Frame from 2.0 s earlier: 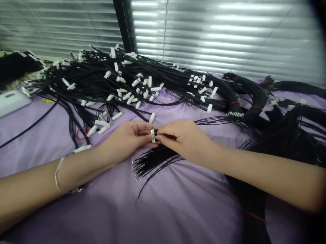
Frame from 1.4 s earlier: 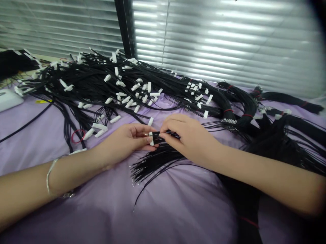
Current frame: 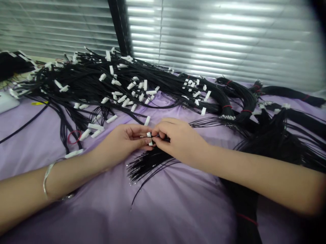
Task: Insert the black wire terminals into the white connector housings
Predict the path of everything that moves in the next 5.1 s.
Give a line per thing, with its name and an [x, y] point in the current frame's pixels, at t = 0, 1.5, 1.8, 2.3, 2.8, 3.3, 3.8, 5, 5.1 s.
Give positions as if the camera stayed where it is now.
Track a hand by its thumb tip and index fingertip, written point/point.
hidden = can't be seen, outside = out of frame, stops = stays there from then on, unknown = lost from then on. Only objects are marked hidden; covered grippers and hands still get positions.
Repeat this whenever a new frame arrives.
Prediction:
single black wire with terminal: hidden hidden hidden hidden [153, 146] [160, 141] [161, 141] [160, 145] [160, 151]
left hand: [157, 140]/[160, 134] [154, 141]/[160, 135] [153, 139]/[159, 133] [151, 137]/[155, 131] [153, 138]/[158, 132] stops
right hand: [156, 137]/[156, 139] [164, 139]/[163, 142] [160, 138]/[160, 141] [156, 150]/[157, 155] [159, 146]/[160, 151] [167, 143]/[172, 148] [168, 142]/[171, 148] [160, 147]/[160, 153] [161, 149]/[159, 154]

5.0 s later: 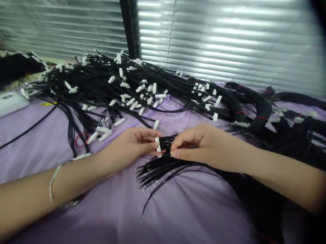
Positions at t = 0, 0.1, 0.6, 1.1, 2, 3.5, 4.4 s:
single black wire with terminal: [172, 153] [172, 159] [170, 147] [169, 146] [168, 145] [168, 143] [164, 142]
right hand: [173, 155]/[172, 161] [173, 157]/[171, 162] [175, 147]/[179, 153] [173, 146]/[177, 152] [174, 147]/[177, 152] [172, 146]/[173, 151] [169, 142]/[166, 145]

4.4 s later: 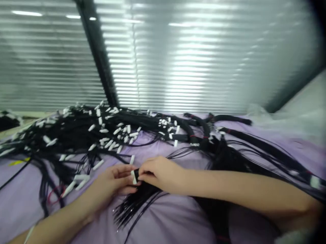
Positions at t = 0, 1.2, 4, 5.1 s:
white connector housing with black wires: [134, 177] [139, 167] hidden hidden
bundle of black wires with metal terminals: [133, 202] [133, 202] [172, 193] [149, 226]
left hand: [142, 176]/[142, 170] [171, 182]/[169, 163] unknown
right hand: [143, 173]/[142, 176] [203, 115]/[194, 115] [218, 219]/[195, 186] [166, 145]/[160, 107]

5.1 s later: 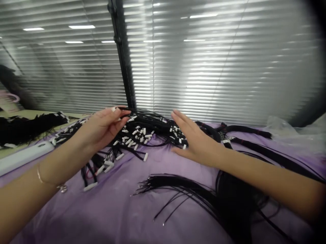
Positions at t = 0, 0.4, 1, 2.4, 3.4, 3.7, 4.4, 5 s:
white connector housing with black wires: [115, 110] [139, 160] [140, 157] [142, 169] [148, 180] [148, 179] stops
single black wire with terminal: hidden hidden hidden [154, 179] [154, 177] [153, 176] [155, 174] [161, 174]
left hand: [121, 111]/[122, 113] [145, 156]/[145, 156] [142, 156]/[144, 156] [147, 169]/[150, 163] [152, 178]/[150, 177] [153, 177]/[150, 177] [154, 175]/[151, 175] [153, 175]/[151, 174]
right hand: [174, 145]/[171, 116] [178, 152]/[175, 132] [163, 189]/[165, 194] [157, 177]/[159, 183] [156, 175]/[158, 180] [157, 175]/[159, 179] [162, 175]/[160, 179] [168, 175]/[172, 182]

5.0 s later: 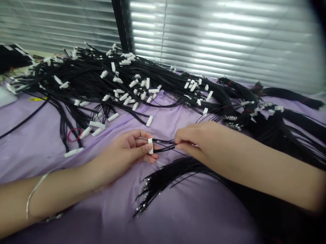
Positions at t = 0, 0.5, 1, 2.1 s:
single black wire with terminal: [171, 142] [164, 143] [162, 142] [157, 145]
right hand: [181, 145]/[185, 153] [171, 145]/[175, 154] [170, 144]/[174, 151] [160, 149]/[163, 154]

